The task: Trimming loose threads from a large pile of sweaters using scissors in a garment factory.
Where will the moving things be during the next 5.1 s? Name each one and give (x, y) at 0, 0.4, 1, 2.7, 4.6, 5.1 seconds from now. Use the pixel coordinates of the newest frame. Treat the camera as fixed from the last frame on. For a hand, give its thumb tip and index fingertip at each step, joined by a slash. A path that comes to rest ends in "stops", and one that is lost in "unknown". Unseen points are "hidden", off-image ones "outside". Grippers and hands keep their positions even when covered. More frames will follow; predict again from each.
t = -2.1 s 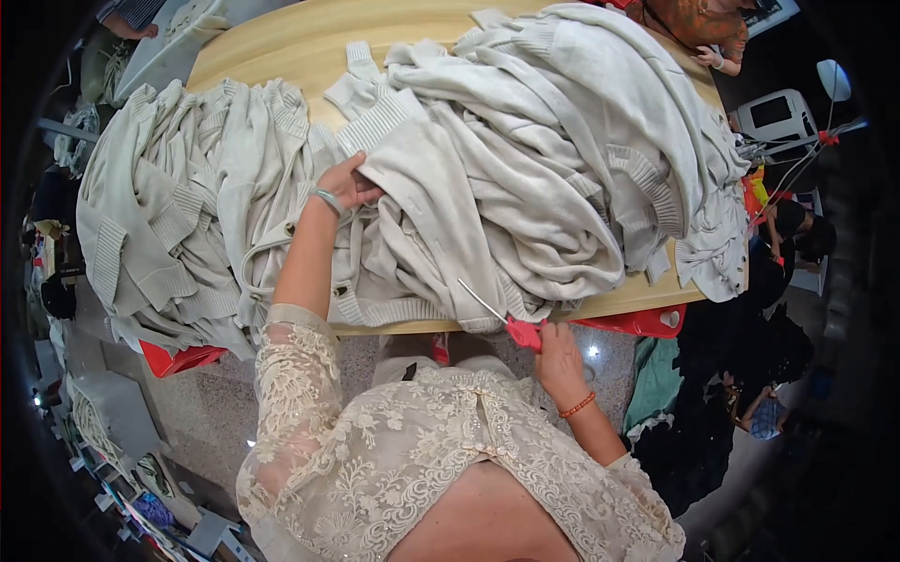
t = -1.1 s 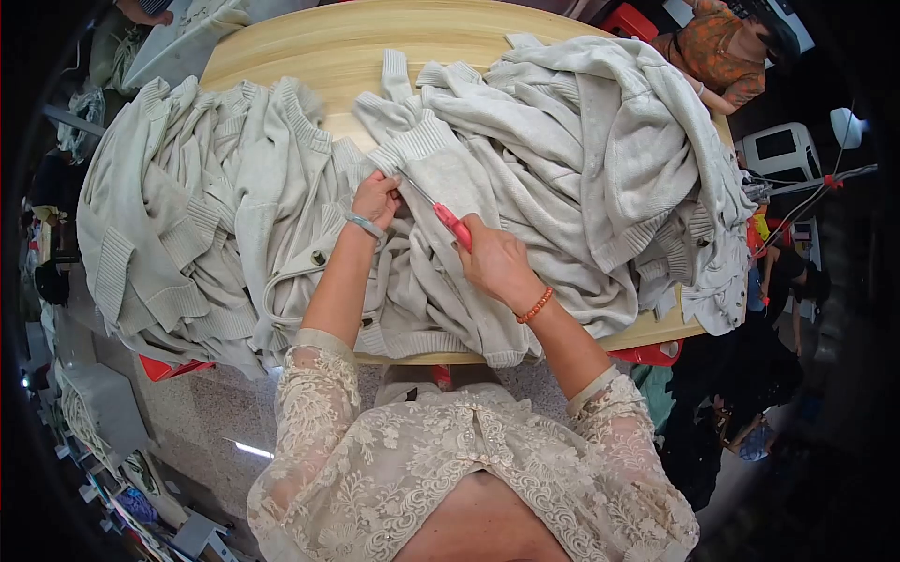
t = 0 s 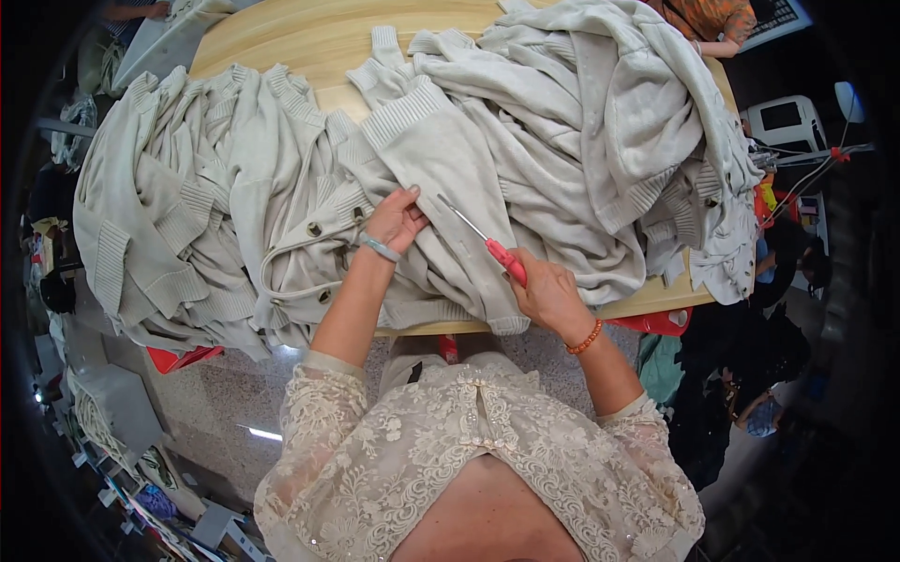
red-handled scissors: (491, 244) (498, 280) (526, 322) (548, 331) (541, 288) (543, 262)
cream buttoned sweater: (401, 225) (414, 235) (426, 239) (372, 246) (285, 202) (269, 200)
cream buttoned sweater: hidden hidden hidden (507, 249) (507, 249) (454, 251)
left hand: (415, 187)/(421, 182) (412, 187)/(420, 180) (447, 249)/(452, 244) (385, 293)/(372, 293) (275, 143)/(260, 121) (427, 269)/(439, 254)
right hand: (514, 277)/(514, 258) (519, 309)/(523, 293) (547, 345)/(549, 331) (566, 351)/(564, 340) (541, 313)/(549, 309) (546, 299)/(553, 286)

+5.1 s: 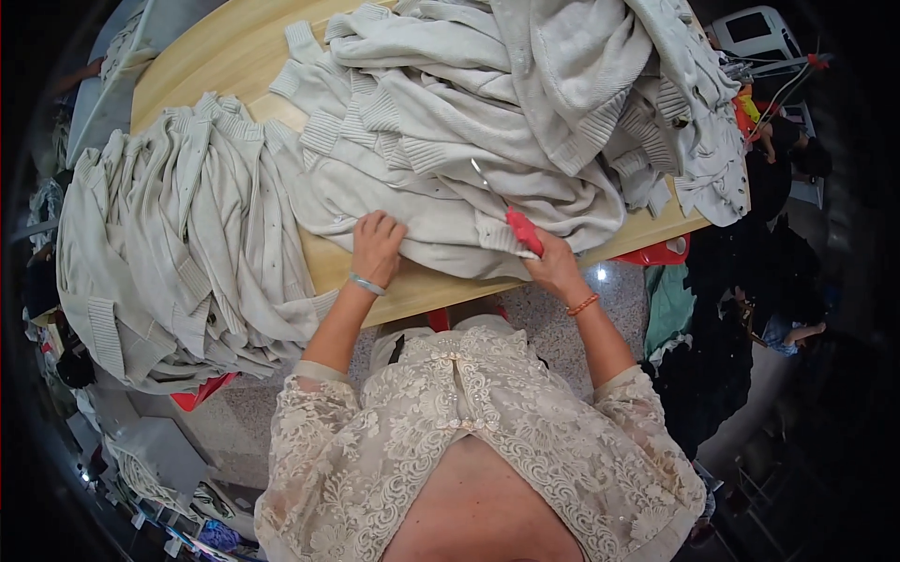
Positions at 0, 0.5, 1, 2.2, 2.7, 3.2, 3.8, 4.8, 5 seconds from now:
red-handled scissors: (512, 215) (462, 324) (540, 258) (569, 262) (522, 298) (578, 260) (545, 269) (491, 233) (450, 182)
cream buttoned sweater: (415, 225) (424, 255) (399, 236) (422, 249) (385, 255) (409, 244) (404, 219) (409, 208) (406, 210)
left hand: (396, 247)/(403, 230) (374, 256)/(355, 241) (397, 232)/(367, 207) (356, 259)/(364, 241) (270, 246)/(282, 232) (307, 264)/(317, 242) (352, 116)/(321, 93) (404, 136)/(389, 105) (403, 137)/(392, 106)
right hand: (523, 253)/(528, 238) (493, 336)/(491, 323) (535, 282)/(528, 272) (552, 288)/(570, 293) (523, 322)/(525, 316) (560, 288)/(582, 293) (563, 297)/(566, 289) (514, 256)/(513, 238) (472, 210)/(477, 196)

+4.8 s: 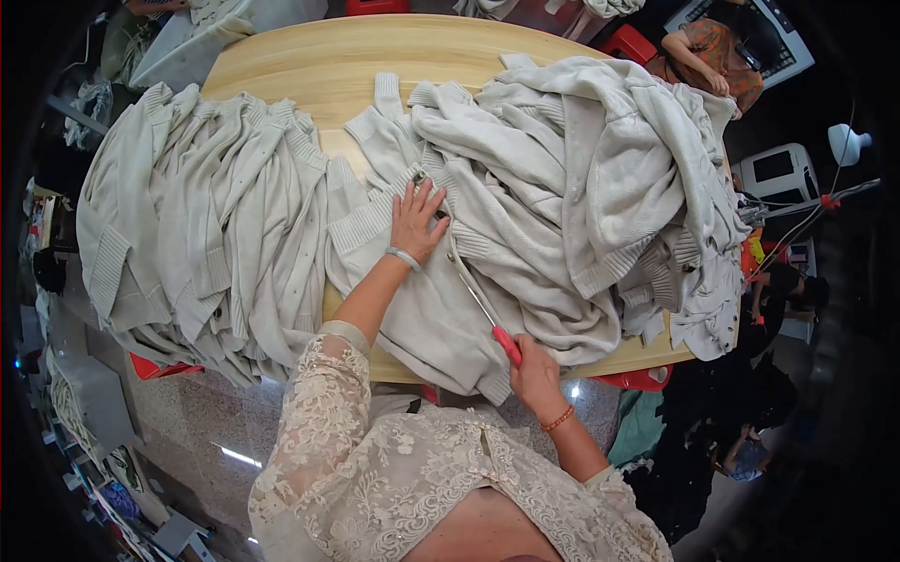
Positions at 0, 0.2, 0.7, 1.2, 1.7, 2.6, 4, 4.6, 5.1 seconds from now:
red-handled scissors: (498, 332) (475, 277) (478, 284) (497, 308) (513, 359) (523, 380) (468, 349) (487, 324) (510, 314)
cream buttoned sweater: (429, 288) (426, 289) (421, 287) (424, 289) (421, 297) (426, 302) (395, 335) (373, 315) (356, 289)
left hand: (444, 221)/(440, 189) (443, 222)/(442, 190) (446, 232)/(442, 200) (451, 261)/(448, 221) (474, 298)/(461, 259) (477, 309)/(483, 298) (273, 372)/(279, 366) (449, 334)/(464, 312) (204, 237)/(224, 221)
right hand: (512, 356)/(516, 340) (488, 308)/(495, 296) (490, 317)/(502, 307) (508, 341)/(519, 333) (529, 385)/(534, 371) (530, 404)/(538, 396) (491, 376)/(493, 364) (499, 351)/(498, 339) (516, 343)/(514, 334)

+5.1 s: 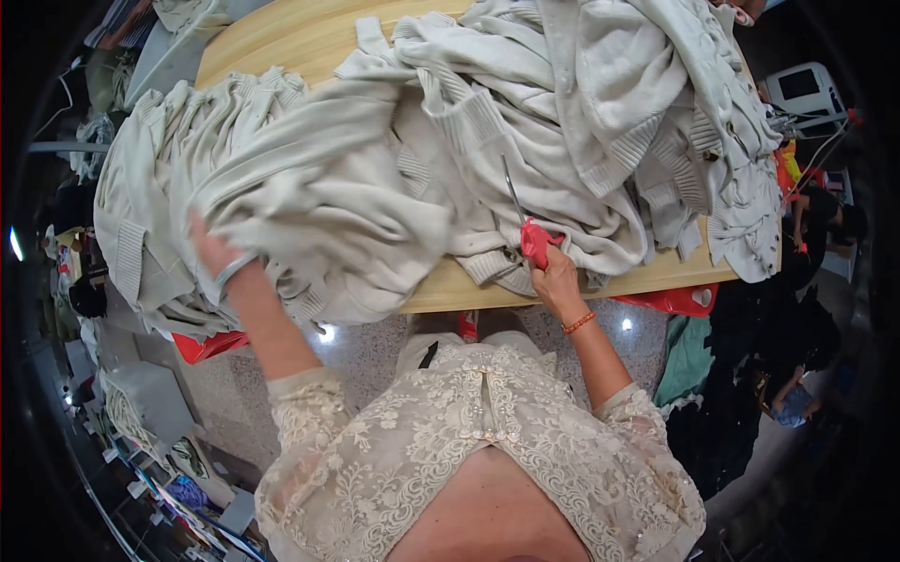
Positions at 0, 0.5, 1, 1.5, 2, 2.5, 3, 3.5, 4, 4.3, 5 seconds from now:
red-handled scissors: (527, 228) (455, 242) (494, 233) (489, 291) (519, 290) (480, 322) (506, 255) (436, 208) (402, 169) (437, 196) (405, 173)
cream buttoned sweater: (359, 218) (364, 227) (387, 214) (380, 213) (407, 222) (409, 222) stops
left hand: (211, 202)/(230, 184) (462, 289)/(453, 261) (481, 285)/(493, 273) (468, 214)/(433, 185) (399, 111)/(411, 111) (362, 179)/(374, 176) (362, 131)/(367, 129) (370, 129)/(366, 120) (369, 132)/(366, 123) (359, 140)/(366, 134) (381, 158)/(380, 151)
right hand: (537, 259)/(535, 250) (455, 290)/(464, 277) (480, 270)/(490, 263) (497, 308)/(494, 300) (525, 302)/(514, 287) (517, 328)/(515, 318) (525, 281)/(536, 264) (460, 233)/(463, 219) (425, 193)/(432, 180) (459, 225)/(457, 205) (429, 200)/(438, 190)

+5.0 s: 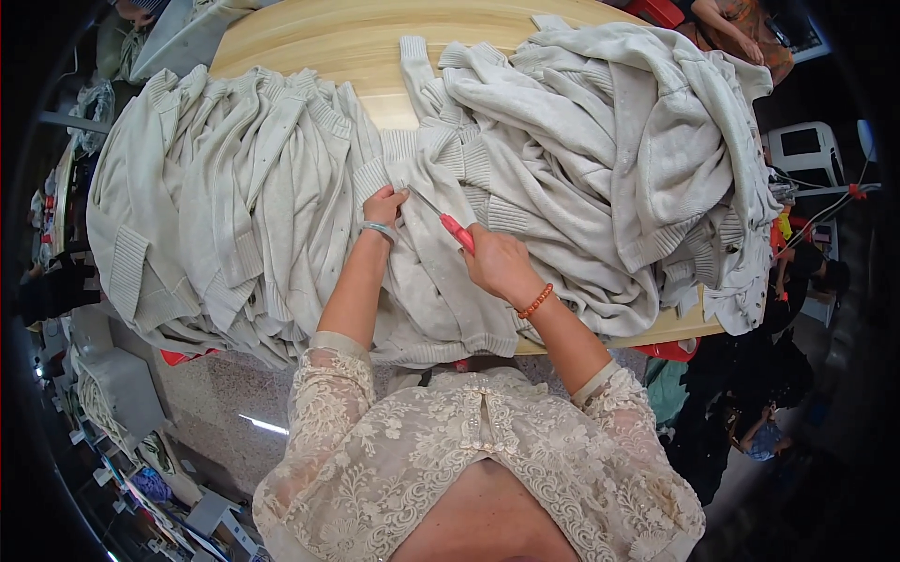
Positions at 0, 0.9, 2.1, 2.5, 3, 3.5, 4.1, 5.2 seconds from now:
red-handled scissors: (446, 219) (480, 277) (492, 308) (481, 304) (513, 336) (510, 343) (535, 377) (533, 352)
cream buttoned sweater: (429, 267) (426, 261) (422, 260) (421, 256) (418, 264) (418, 267) (414, 269) (391, 268)
left hand: (407, 190)/(406, 181) (402, 237)/(402, 229) (422, 257)/(429, 261) (421, 257)/(425, 258) (442, 293)/(448, 295) (443, 291)/(447, 295) (472, 328)/(475, 324) (364, 361)/(354, 357)
right hand: (468, 251)/(477, 241) (503, 303)/(501, 284) (515, 333)/(512, 314) (503, 332)/(505, 318) (531, 358)/(531, 338) (530, 367)/(531, 353) (557, 396)/(559, 385) (554, 366)/(542, 351)

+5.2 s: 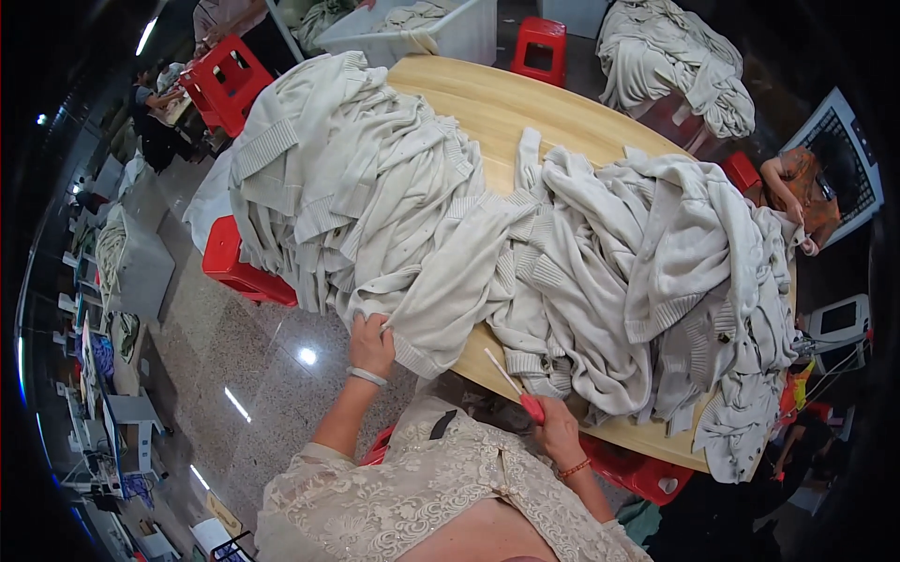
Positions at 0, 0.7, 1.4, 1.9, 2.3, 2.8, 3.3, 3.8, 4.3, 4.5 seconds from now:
red-handled scissors: (525, 399) (521, 319) (485, 328) (490, 323) (482, 319) (461, 310) (480, 320) (479, 313) (479, 318) (486, 328)
cream buttoned sweater: (443, 288) (324, 312) (243, 215) (367, 203) (375, 190) stops
clear plastic cup: hidden hidden hidden (158, 87) (158, 87) (158, 87) (158, 87) (198, 148) (242, 142) (289, 125)
left hand: (387, 330)/(383, 321) (200, 322)/(203, 300) (112, 102)/(123, 92) (392, 174)/(383, 141) (328, 150)/(311, 132) (205, 148)/(199, 148) (207, 138)/(206, 140) (201, 172)/(206, 172) (273, 178)/(279, 170) (315, 172)/(317, 151)
right hand: (537, 420)/(532, 402) (530, 339)/(527, 319) (494, 347)/(492, 335) (497, 341)/(496, 330) (493, 339)/(491, 330) (476, 333)/(475, 328) (487, 338)/(486, 331) (484, 331)/(487, 321) (487, 336)/(489, 327) (497, 347)/(496, 335)

